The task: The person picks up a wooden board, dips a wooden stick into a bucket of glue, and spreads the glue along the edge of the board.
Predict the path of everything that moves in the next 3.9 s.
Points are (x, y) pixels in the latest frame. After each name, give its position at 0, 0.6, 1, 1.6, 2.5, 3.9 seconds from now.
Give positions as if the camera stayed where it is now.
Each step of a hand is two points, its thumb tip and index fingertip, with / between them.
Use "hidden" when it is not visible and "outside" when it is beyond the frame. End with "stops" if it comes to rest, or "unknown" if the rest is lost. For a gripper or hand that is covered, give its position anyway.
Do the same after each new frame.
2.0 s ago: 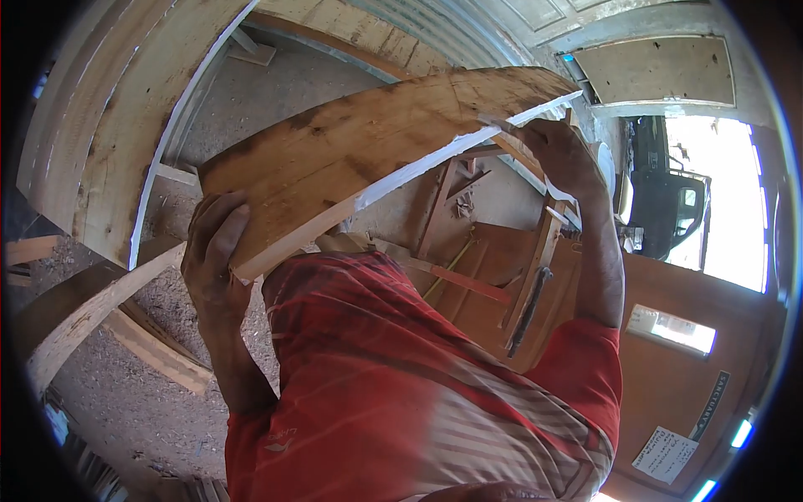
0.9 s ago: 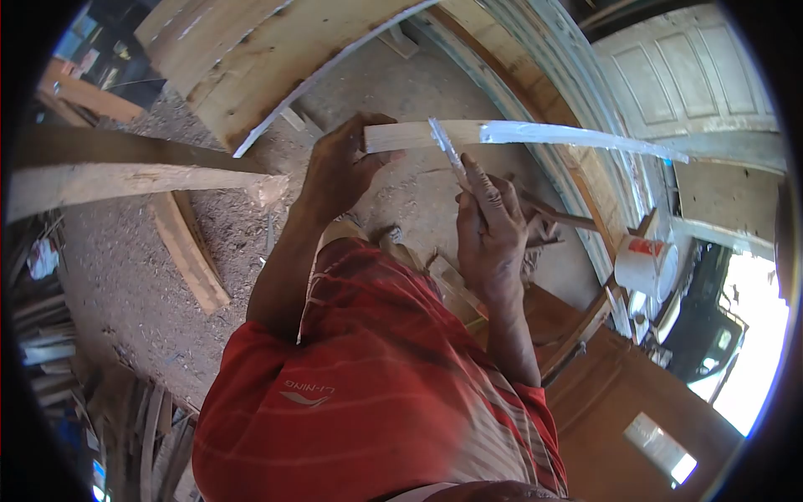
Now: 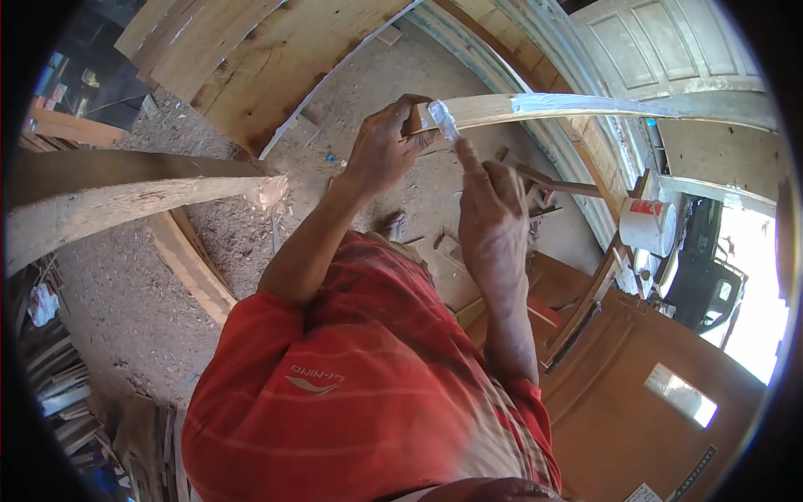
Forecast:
long wooden board: (571, 105) (564, 96) (569, 96) (570, 95) (560, 89) (571, 97)
flat wooden glue stick: (460, 146) (454, 140) (483, 135) (519, 131) (445, 145) (456, 117)
right hand: (478, 195)/(469, 150) (478, 187)/(465, 138) (488, 170)/(487, 145) (517, 157)/(520, 136) (458, 192)/(455, 135) (478, 174)/(474, 111)

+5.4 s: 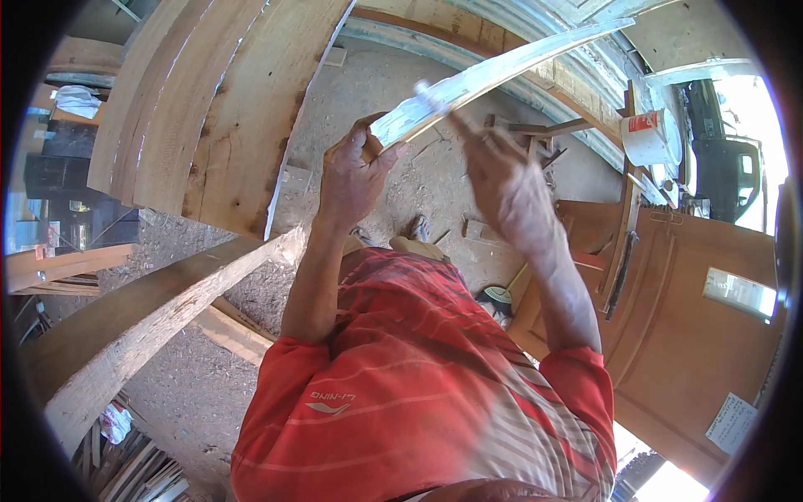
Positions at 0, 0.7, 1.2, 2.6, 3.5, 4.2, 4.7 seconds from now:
long wooden board: (521, 60) (520, 63) (521, 63) (533, 62) (544, 74) (532, 75) (532, 70)
flat wooden glue stick: (452, 117) (405, 147) (451, 134) (509, 114) (455, 149) (509, 106) (517, 109)
left hand: (402, 146)/(388, 118) (402, 149)/(388, 120) (404, 148)/(388, 121) (411, 149)/(394, 122) (423, 177)/(412, 135) (419, 181)/(411, 144) (415, 176)/(405, 142)
right hand: (477, 157)/(459, 111) (445, 203)/(421, 141) (471, 181)/(456, 126) (503, 128)/(509, 120) (447, 162)/(461, 149) (531, 128)/(507, 90) (535, 147)/(526, 113)

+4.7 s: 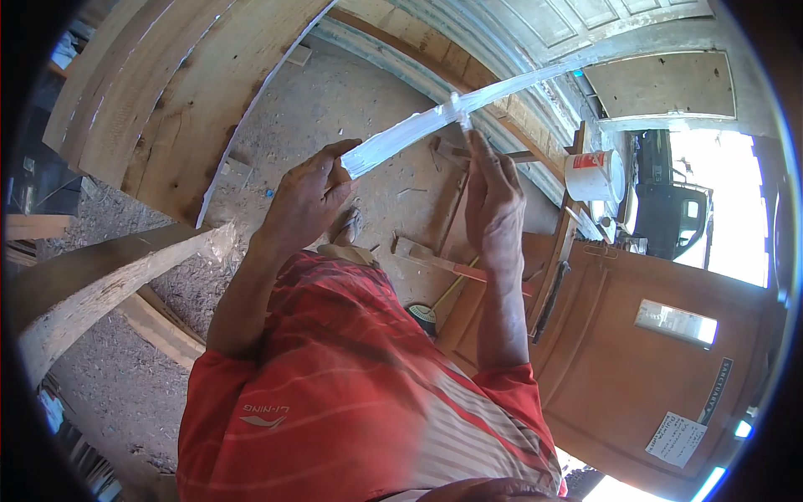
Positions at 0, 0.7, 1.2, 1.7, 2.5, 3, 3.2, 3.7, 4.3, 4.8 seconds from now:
long wooden board: (489, 94) (491, 89) (481, 93) (474, 96) (394, 136) (469, 93) (475, 93) (469, 93) (467, 94) (493, 93)
flat wooden glue stick: (467, 129) (474, 121) (490, 114) (447, 129) (389, 128) (449, 126) (446, 99) (370, 179) (432, 128) (441, 144)
right hand: (478, 167)/(475, 133) (486, 153)/(481, 118) (494, 148)/(490, 112) (448, 178)/(447, 132) (403, 132)/(410, 127) (470, 157)/(454, 126) (467, 134)/(451, 101) (407, 209)/(388, 165) (445, 186)/(434, 140) (448, 177)/(439, 144)

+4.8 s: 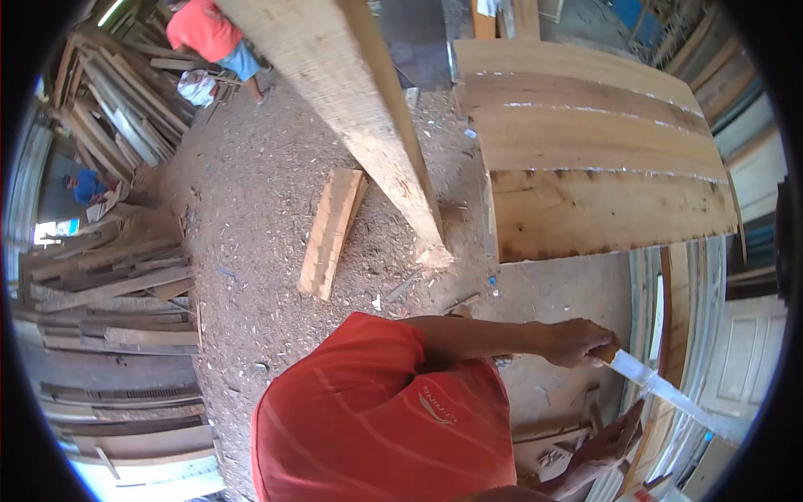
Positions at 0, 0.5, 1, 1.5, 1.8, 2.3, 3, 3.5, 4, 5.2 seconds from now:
long wooden board: (684, 403) (678, 399) (676, 399) (673, 394) (671, 394) (666, 384) (664, 385) (661, 382) stops
flat wooden glue stick: (640, 402) (632, 385) (683, 421) (686, 420) (677, 420) (692, 430) (701, 428) (672, 418) (669, 409) (702, 445)
left hand: (599, 368)/(612, 353) (601, 360)/(618, 344) (600, 359)/(617, 342) (597, 352)/(607, 334) (602, 349)/(607, 328) (590, 337)/(594, 312) (588, 334)/(591, 310) (588, 347)/(597, 317) (580, 356)/(586, 334) (573, 338)/(581, 314)
right hand: (622, 420)/(639, 400) (602, 420)/(638, 395) (664, 435)/(682, 418) (669, 439)/(688, 423) (664, 442)/(683, 426) (684, 442)/(697, 430) (690, 441)/(701, 431) (669, 419)/(674, 418) (666, 409)/(670, 411) (690, 455)/(700, 449)

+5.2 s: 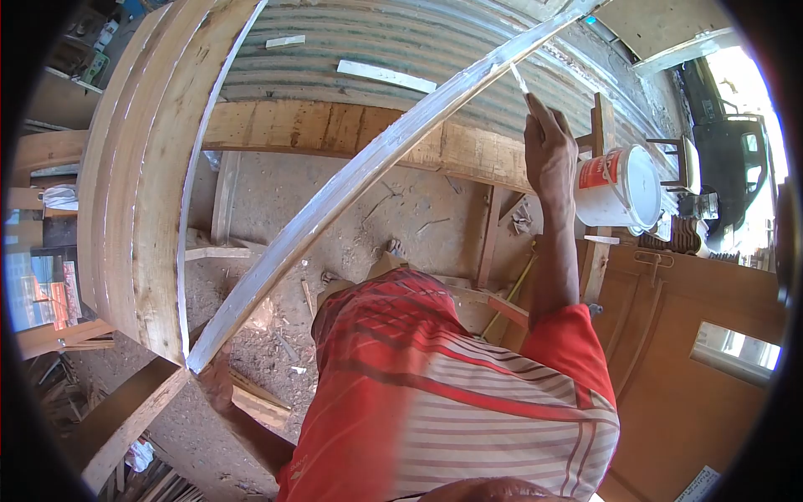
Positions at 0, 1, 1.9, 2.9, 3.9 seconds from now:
long wooden board: (383, 157) (379, 158) (376, 132) (368, 126) (389, 135)
flat wooden glue stick: (524, 90) (456, 135) (624, 180) (659, 191) (577, 31)
left hand: (224, 348)/(208, 333) (223, 364)/(206, 339) (216, 340)/(215, 332) (198, 343)/(193, 339) (204, 359)/(192, 354)
right hand: (532, 120)/(529, 97) (484, 161)/(467, 131) (626, 185)/(620, 184) (671, 207)/(664, 206) (585, 45)/(577, 31)

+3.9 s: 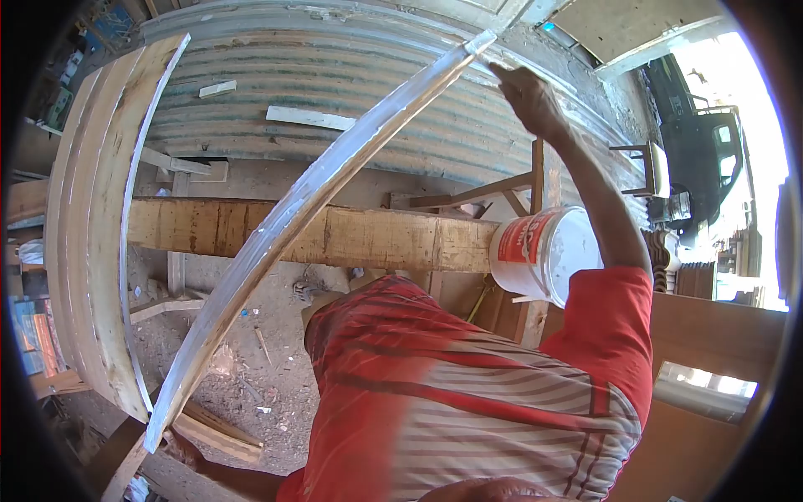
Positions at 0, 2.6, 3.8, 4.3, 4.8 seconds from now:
flat wooden glue stick: (492, 67) (498, 51) (473, 48) (440, 78) (454, 58)
right hand: (503, 84)/(492, 66) (511, 67)/(501, 47) (482, 67)/(469, 47) (459, 99)/(440, 77) (471, 78)/(455, 58)

